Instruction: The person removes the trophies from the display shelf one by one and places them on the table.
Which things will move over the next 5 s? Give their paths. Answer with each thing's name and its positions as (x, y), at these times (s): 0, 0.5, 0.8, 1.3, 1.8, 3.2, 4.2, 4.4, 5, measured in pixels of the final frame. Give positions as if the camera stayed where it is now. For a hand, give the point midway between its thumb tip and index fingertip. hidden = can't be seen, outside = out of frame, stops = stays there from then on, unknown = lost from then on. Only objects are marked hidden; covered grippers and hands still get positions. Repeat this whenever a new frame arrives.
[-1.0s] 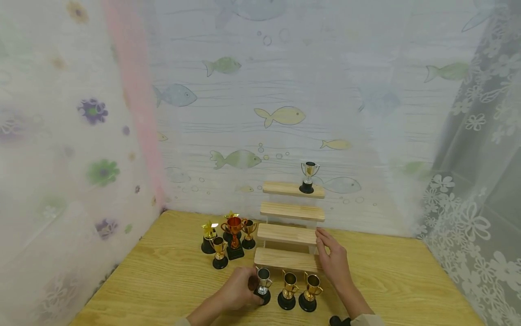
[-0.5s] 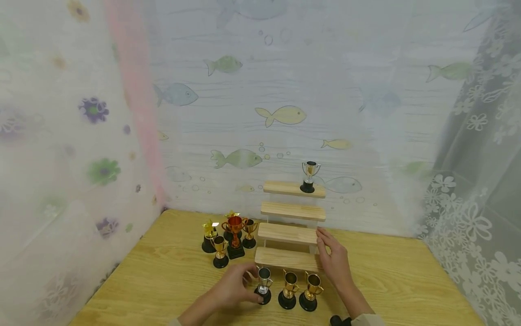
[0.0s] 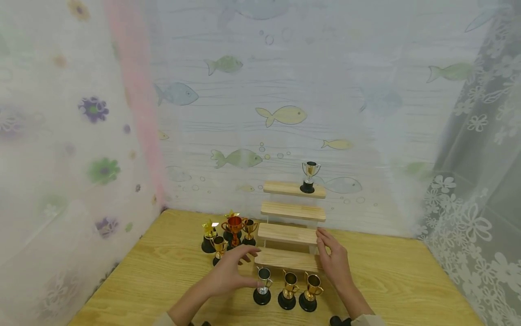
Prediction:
left hand: (261, 265) (269, 237) (275, 218) (287, 196) (298, 188) (307, 187) (306, 187) (305, 189) (299, 193)

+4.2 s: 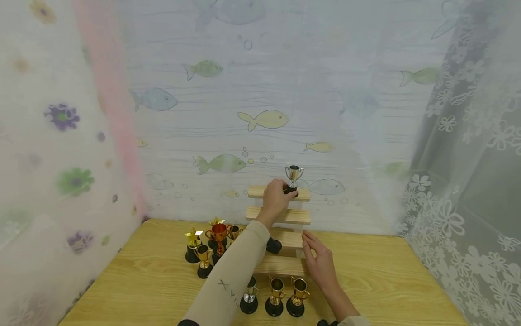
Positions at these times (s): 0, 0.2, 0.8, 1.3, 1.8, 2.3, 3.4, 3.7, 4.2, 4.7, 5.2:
small silver trophy cup with black base: (293, 180) (291, 181) (285, 184) (280, 188) (274, 194) (268, 202) (256, 221) (251, 229) (242, 239) (234, 257) (230, 274)
left hand: (290, 190) (289, 192) (284, 196) (279, 200) (273, 205) (268, 214) (256, 232) (252, 238) (242, 249) (233, 267) (230, 283)

